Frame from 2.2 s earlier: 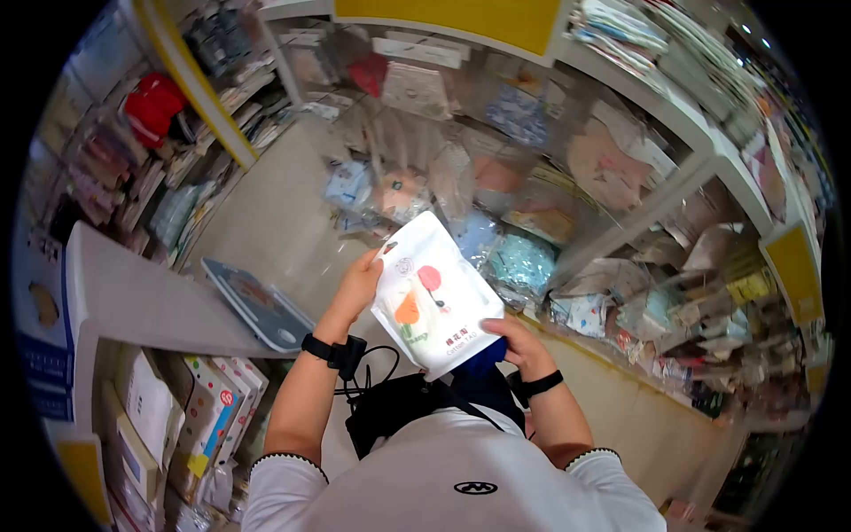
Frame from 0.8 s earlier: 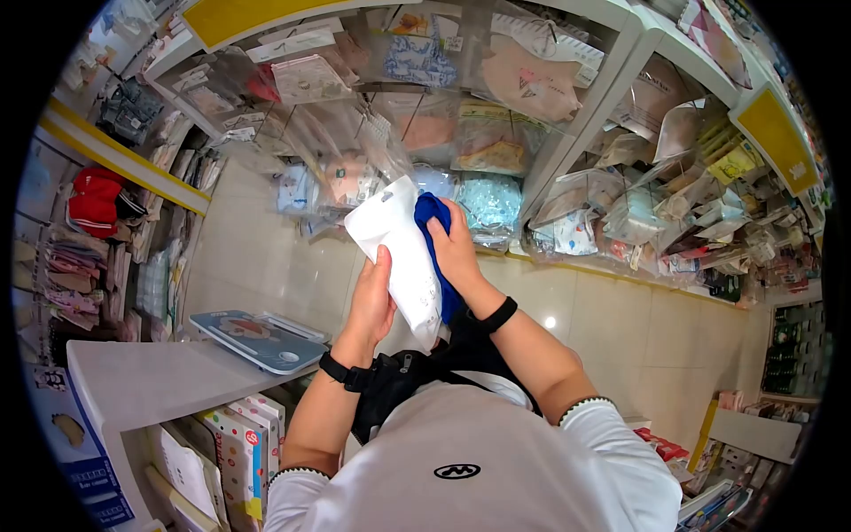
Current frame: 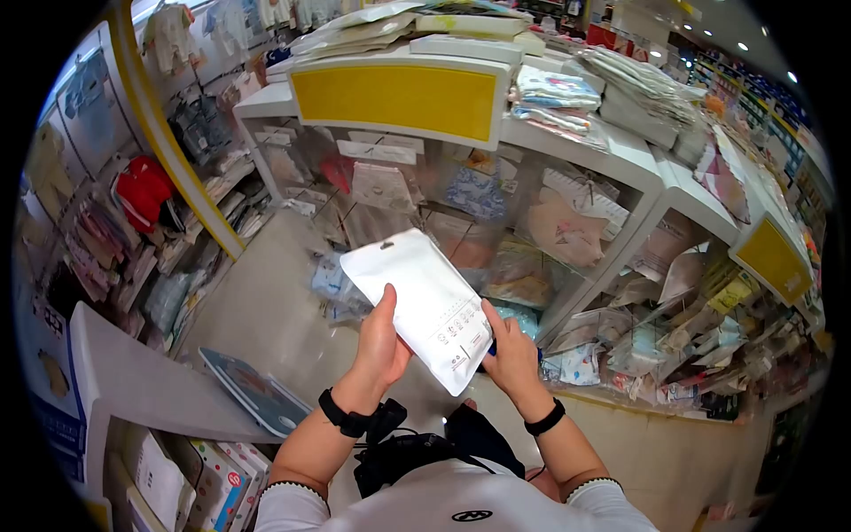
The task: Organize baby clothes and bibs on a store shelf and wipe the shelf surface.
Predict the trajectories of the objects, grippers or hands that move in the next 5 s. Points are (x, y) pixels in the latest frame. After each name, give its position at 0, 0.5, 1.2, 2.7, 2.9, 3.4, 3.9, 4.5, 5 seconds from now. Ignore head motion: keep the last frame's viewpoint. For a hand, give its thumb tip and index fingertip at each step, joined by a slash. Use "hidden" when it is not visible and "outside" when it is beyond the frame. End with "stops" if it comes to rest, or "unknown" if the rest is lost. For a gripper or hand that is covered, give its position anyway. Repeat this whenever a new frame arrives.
white pouch with carrot print: (423, 306) (672, 224) (621, 159) hidden hidden hidden hidden hidden hidden
blue cloth: (512, 352) (605, 313) (639, 275) (576, 328) (565, 358) (560, 378) (569, 370) (572, 369) (564, 367)
bunch of clear bib bags with yellow-green headers: (519, 273) (519, 273) (519, 273) (519, 273) (519, 273) (504, 268) (514, 277) (521, 289) (530, 310)
left hand: (392, 286)/(416, 281) (523, 280)/(531, 265) (620, 206)/(617, 210) (494, 268)/(490, 271) (505, 282)/(503, 283) (520, 249)/(521, 239) (541, 257)/(539, 256) (536, 277)/(532, 280) (533, 302)/(533, 303)
right hand: (481, 347)/(490, 304) (661, 273)/(642, 265) (665, 227)/(639, 218) (594, 300)/(577, 308) (591, 334)/(576, 341) (578, 354)/(562, 365) (584, 348)/(573, 357) (586, 347)/(576, 356) (576, 346)/(569, 354)

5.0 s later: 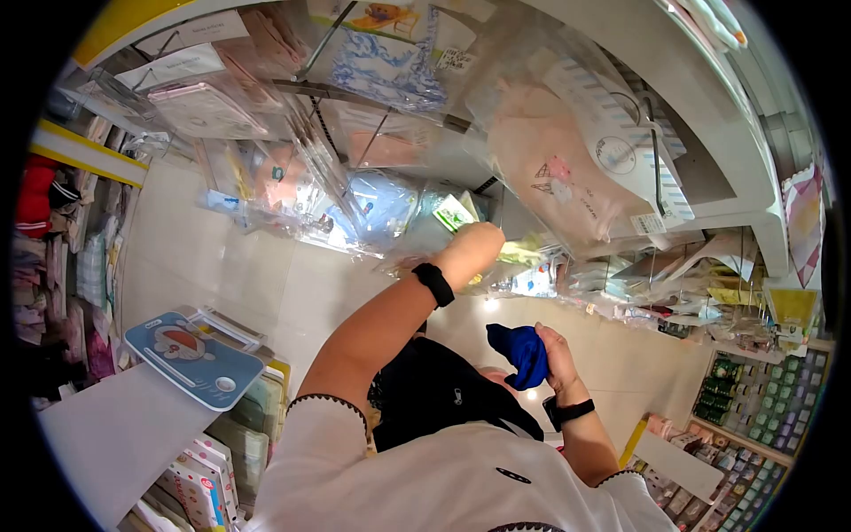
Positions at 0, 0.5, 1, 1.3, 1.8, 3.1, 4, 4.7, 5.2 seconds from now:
blue cloth: (520, 354) (526, 360) (379, 339) (231, 384) (285, 378) (328, 392) (217, 408) (248, 423) (267, 354)
bunch of clear bib bags with yellow-green headers: (479, 239) (432, 314) (269, 390) (246, 429) (142, 420) (196, 384) (258, 409) (252, 432) (255, 440)
left hand: (485, 249)/(484, 248) (392, 319)/(395, 314) (140, 362)/(160, 368) (172, 382)/(191, 388) (70, 434)/(73, 417) (125, 414)/(134, 388) (181, 424)/(208, 397) (211, 431)/(217, 400) (218, 440)/(215, 414)
right hand: (540, 325)/(529, 333) (539, 332)/(522, 336) (393, 335)/(375, 297) (235, 428)/(227, 388) (285, 341)/(267, 347) (307, 343)/(289, 356) (211, 458)/(197, 412) (261, 458)/(251, 421) (240, 319)/(238, 320)

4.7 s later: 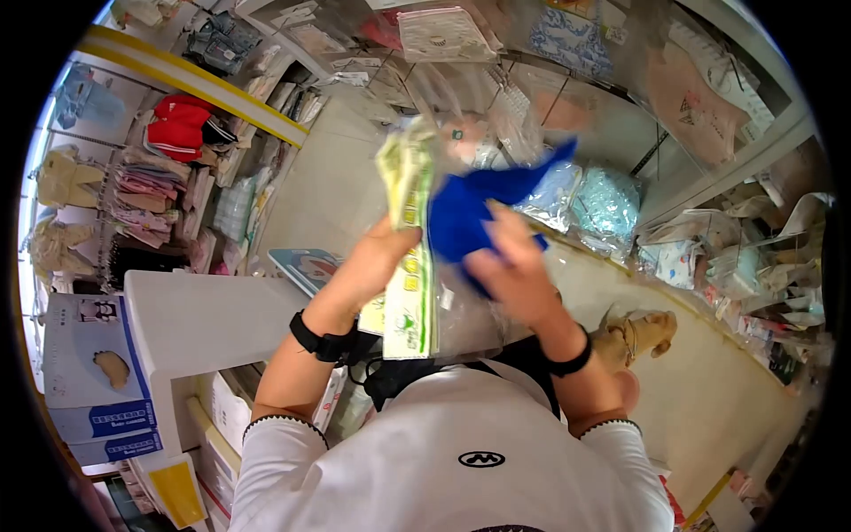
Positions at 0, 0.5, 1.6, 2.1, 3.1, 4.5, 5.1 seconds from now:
blue cloth: (476, 210) (473, 214) (577, 214) (511, 222) (557, 197) (559, 153) (549, 149)
bunch of clear bib bags with yellow-green headers: (445, 266) (436, 278) (479, 178) (498, 188) (539, 167) (545, 129) (537, 126)
left hand: (418, 231)/(430, 215) (409, 258)/(418, 233) (450, 174)/(451, 156) (492, 195)/(486, 193) (530, 161)/(530, 160) (537, 126)/(533, 127) (528, 125)/(530, 124)
right hand: (471, 255)/(476, 215) (461, 173)/(451, 184) (568, 211)/(568, 216) (514, 189)/(505, 170) (545, 166)/(546, 167) (551, 134)/(552, 133) (546, 129)/(547, 129)

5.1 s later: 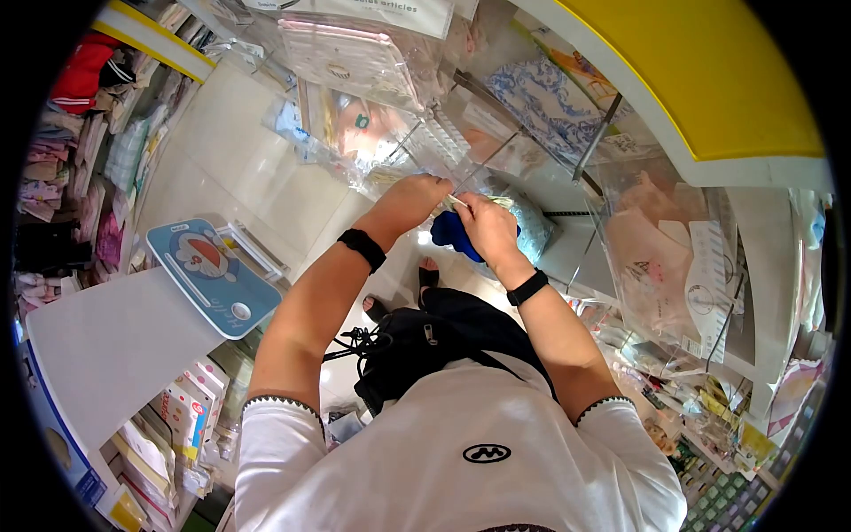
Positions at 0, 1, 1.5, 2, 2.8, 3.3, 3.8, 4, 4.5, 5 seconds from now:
blue cloth: (455, 233) (442, 280) (442, 275) (445, 261) (444, 254) (439, 265) (453, 259) (457, 247) (452, 235) (450, 237)
bunch of clear bib bags with yellow-green headers: (449, 198) (413, 222) (410, 218) (421, 198) (418, 203) (413, 203) (422, 199) (425, 193) (428, 199) (436, 198)
left hand: (438, 196)/(442, 192) (430, 231)/(433, 233) (432, 225)/(429, 228) (433, 217)/(433, 209) (424, 218)/(426, 215) (423, 216)/(429, 217) (432, 213)/(438, 217) (431, 204)/(437, 204) (421, 198)/(423, 204) (427, 196)/(425, 205)
right hand: (459, 207)/(462, 202) (442, 249)/(443, 234) (444, 236)/(439, 231) (451, 217)/(444, 218) (448, 220)/(451, 217) (433, 231)/(441, 226) (446, 224)/(453, 219) (456, 210)/(459, 210) (455, 198)/(460, 198) (460, 202)/(466, 203)

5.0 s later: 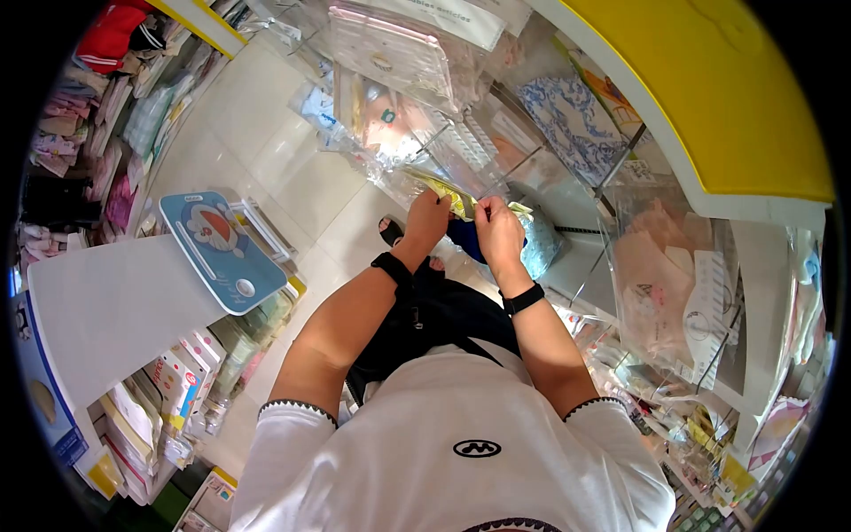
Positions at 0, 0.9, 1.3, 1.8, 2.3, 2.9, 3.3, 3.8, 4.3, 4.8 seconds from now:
blue cloth: (465, 238) (518, 200) (498, 268) (472, 244) (472, 240) (479, 244) (472, 240) (498, 214) (462, 260) (321, 208)
bunch of clear bib bags with yellow-green headers: (456, 199) (492, 166) (479, 191) (469, 187) (476, 183) (478, 184) (482, 183) (487, 167) (499, 174) (499, 174)
left hand: (447, 196)/(444, 205) (491, 177)/(491, 187) (472, 210)/(472, 215) (463, 198)/(463, 202) (465, 191)/(466, 197) (464, 184)/(460, 197) (460, 180)/(463, 197) (454, 185)/(450, 187) (460, 255)/(485, 188) (334, 188)/(345, 166)
right hand: (480, 206)/(484, 208) (536, 163)/(543, 159) (500, 242)/(507, 221) (480, 211)/(482, 211) (481, 205)/(483, 206) (488, 210)/(490, 211) (482, 207)/(486, 208) (519, 176)/(521, 177) (489, 203)/(491, 194) (320, 182)/(337, 163)

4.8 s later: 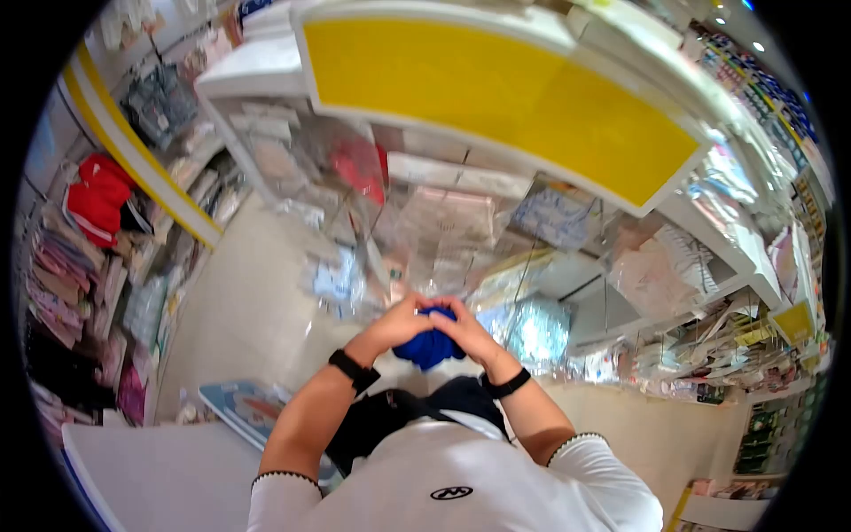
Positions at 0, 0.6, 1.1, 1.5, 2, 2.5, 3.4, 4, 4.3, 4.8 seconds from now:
white pouch with carrot print: hidden (685, 44) (693, 69) outside (555, 381) (525, 420) (592, 406) (592, 352) (588, 337) (590, 315)
blue cloth: (431, 339) (548, 369) (587, 363) (594, 360) (584, 378) (573, 398) (603, 399) (613, 367) (611, 354) (607, 333)
left hand: (435, 321)/(430, 306) outside (653, 70)/(685, 48) outside (546, 400)/(565, 394) (503, 408)/(503, 387) (593, 377)/(588, 375) (591, 328)/(594, 332) (580, 324)/(581, 328) (586, 310)/(575, 306)
right hand: (433, 317)/(430, 303) (577, 343)/(560, 342) (608, 344)/(596, 339) (612, 341)/(600, 338) (591, 333)/(547, 342) (563, 420)/(548, 395) (622, 375)/(610, 375) (615, 342)/(618, 331) (614, 333)/(615, 331) (614, 312)/(615, 312)

